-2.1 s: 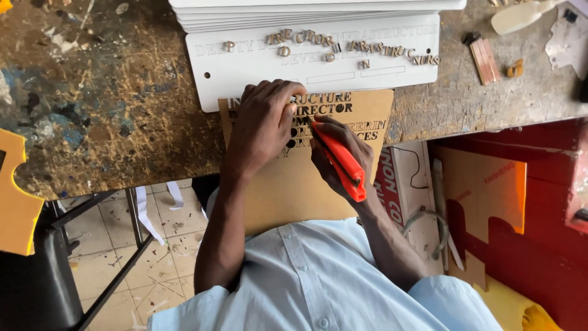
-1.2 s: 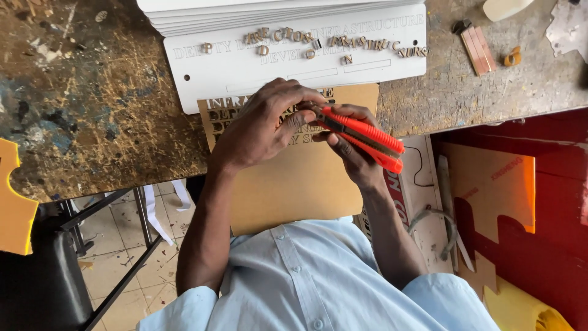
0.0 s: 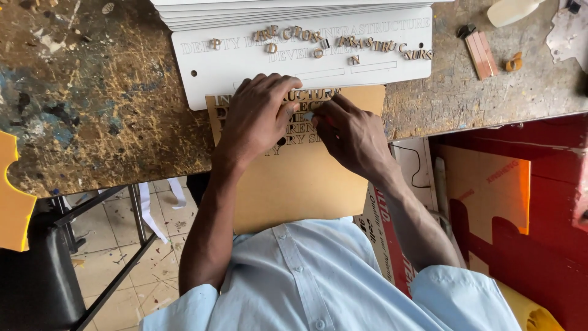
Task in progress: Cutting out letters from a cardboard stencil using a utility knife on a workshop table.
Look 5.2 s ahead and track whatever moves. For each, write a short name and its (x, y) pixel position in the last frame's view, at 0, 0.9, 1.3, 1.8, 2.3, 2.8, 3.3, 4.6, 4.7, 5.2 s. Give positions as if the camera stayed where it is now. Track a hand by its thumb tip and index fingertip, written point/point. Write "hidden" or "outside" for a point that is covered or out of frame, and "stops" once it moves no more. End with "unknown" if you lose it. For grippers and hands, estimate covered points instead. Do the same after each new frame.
red utility knife: (329, 123) (337, 116) (341, 113) (367, 124) (345, 155) (339, 155) (334, 160) (355, 140) (355, 137) (355, 130)
left hand: (295, 106)/(299, 85) (293, 110)/(302, 85) (310, 111)/(311, 107) (300, 94)/(306, 97) (297, 95)/(306, 78) (297, 100)/(308, 83) stops
right hand: (313, 120)/(317, 119) (308, 117)/(318, 116) (318, 114)/(322, 113) (343, 153)/(368, 96) (318, 143)/(323, 123) (317, 143)/(320, 130) (312, 146)/(316, 132) (329, 136)/(326, 120) (328, 136)/(330, 117) (327, 133)/(331, 118)

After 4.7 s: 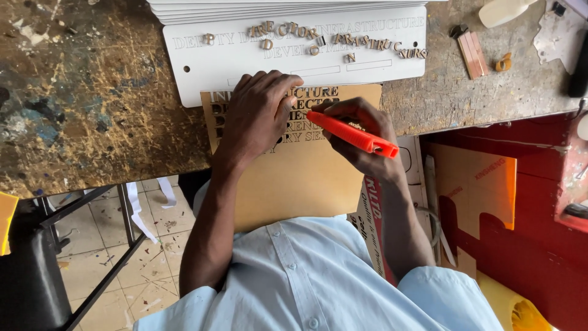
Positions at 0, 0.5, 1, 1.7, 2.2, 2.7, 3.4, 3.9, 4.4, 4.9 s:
red utility knife: (352, 134) (352, 128) (349, 128) (349, 130) (347, 135) (341, 140) (351, 140) (352, 145) (346, 147) (356, 143)
right hand: (325, 134)/(327, 114) (324, 130)/(328, 116) (321, 129)/(324, 115) (320, 131)/(322, 115) (318, 135)/(321, 119) (317, 139)/(318, 123) (322, 139)/(326, 126) (324, 141)/(326, 132) (322, 147)/(322, 133) (326, 139)/(329, 123)

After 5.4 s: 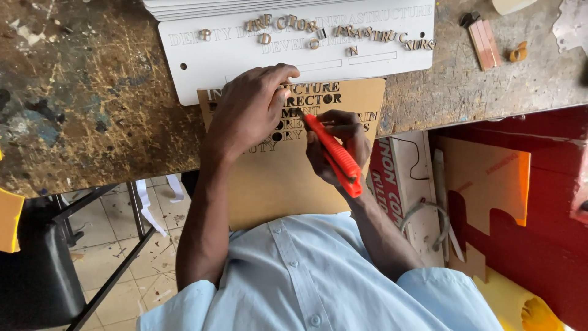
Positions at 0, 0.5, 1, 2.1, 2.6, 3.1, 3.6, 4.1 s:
red utility knife: (334, 154) (332, 157) (367, 130) (349, 151) (344, 126) (340, 124) (379, 138) (396, 147)
brown cardboard stencil sheet: (289, 154) (290, 155) (292, 155) (307, 170) (300, 162) (301, 159) (305, 156) (323, 153)
left hand: (285, 92)/(295, 76) (287, 91)/(296, 75) (301, 89)/(308, 73) (320, 115)/(334, 105) (306, 88)/(314, 77) (309, 87)/(315, 72) (320, 88)/(326, 76) (340, 104)/(349, 81)
right hand: (310, 132)/(329, 132) (312, 136)/(325, 141) (351, 124)/(361, 104) (349, 142)/(333, 124) (341, 121)/(338, 123) (334, 118)/(336, 123) (329, 114)/(341, 108) (345, 119)/(358, 116)

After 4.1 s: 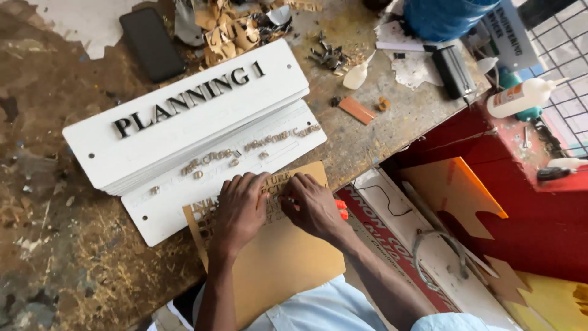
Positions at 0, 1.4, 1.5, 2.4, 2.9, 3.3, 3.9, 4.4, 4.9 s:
red utility knife: (329, 205) (324, 209) (324, 209) (298, 195) (299, 190) (289, 187) (299, 227) stops
left hand: (267, 193)/(268, 175) (263, 198)/(265, 179) (262, 198)/(265, 179) (262, 188)/(267, 173) (267, 181)/(271, 186) (240, 164)/(250, 170) (262, 182)/(264, 172) (264, 178)/(267, 162) (270, 176)/(273, 161)
right hand: (281, 202)/(288, 195) (276, 199)/(286, 195) (276, 199)/(286, 195) (277, 197)/(280, 191) (284, 195)/(277, 184) (315, 230)/(307, 163) (280, 220)/(283, 207) (280, 216)/(281, 204) (285, 213)/(287, 203)

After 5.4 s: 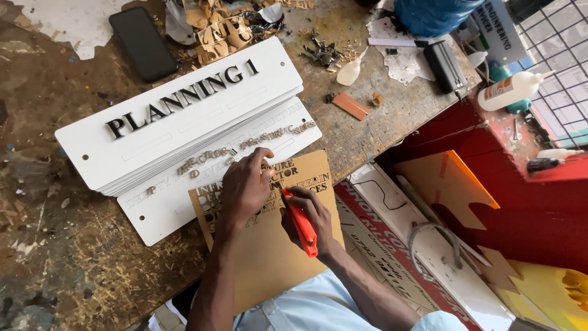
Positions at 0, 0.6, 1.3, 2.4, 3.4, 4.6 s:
red utility knife: (300, 221) (299, 222) (299, 224) (307, 224) (331, 212) (361, 95)
brown cardboard stencil sheet: (272, 230) (272, 229) (270, 229) (277, 229) (273, 227) (275, 144)
left hand: (268, 172)/(271, 157) (267, 171)/(271, 156) (271, 172)/(274, 157) (274, 176)/(280, 166) (268, 176)/(273, 166) (238, 67)/(248, 64)
right hand: (282, 209)/(285, 199) (281, 212)/(283, 203) (283, 208)/(282, 202) (290, 209)/(289, 204) (311, 201)/(314, 192) (355, 87)/(340, 86)

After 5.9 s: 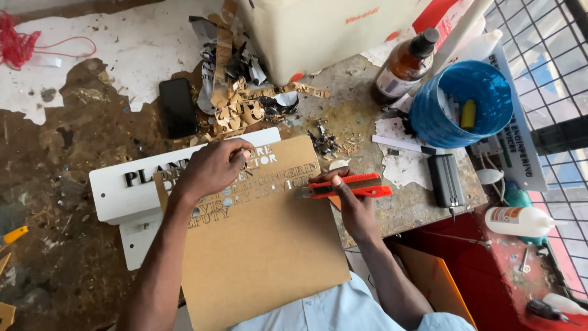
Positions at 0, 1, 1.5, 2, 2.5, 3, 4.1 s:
red utility knife: (347, 187) (286, 187) (274, 190) (296, 199) (283, 214) (279, 217) (266, 218)
brown cardboard stencil sheet: (254, 234) (244, 244) (239, 238) (261, 250) (252, 253) (248, 256) (245, 253)
left hand: (244, 152)/(252, 149) (235, 167)/(243, 161) (225, 163)/(235, 158) (240, 170)/(244, 162) (228, 180)/(237, 170) (228, 177)/(237, 168) (226, 173)/(236, 165)
right hand: (333, 179)/(324, 181) (263, 194)/(267, 173) (252, 200)/(251, 178) (273, 210)/(271, 190) (261, 221)/(257, 203) (259, 222)/(253, 205) (245, 220)/(236, 208)

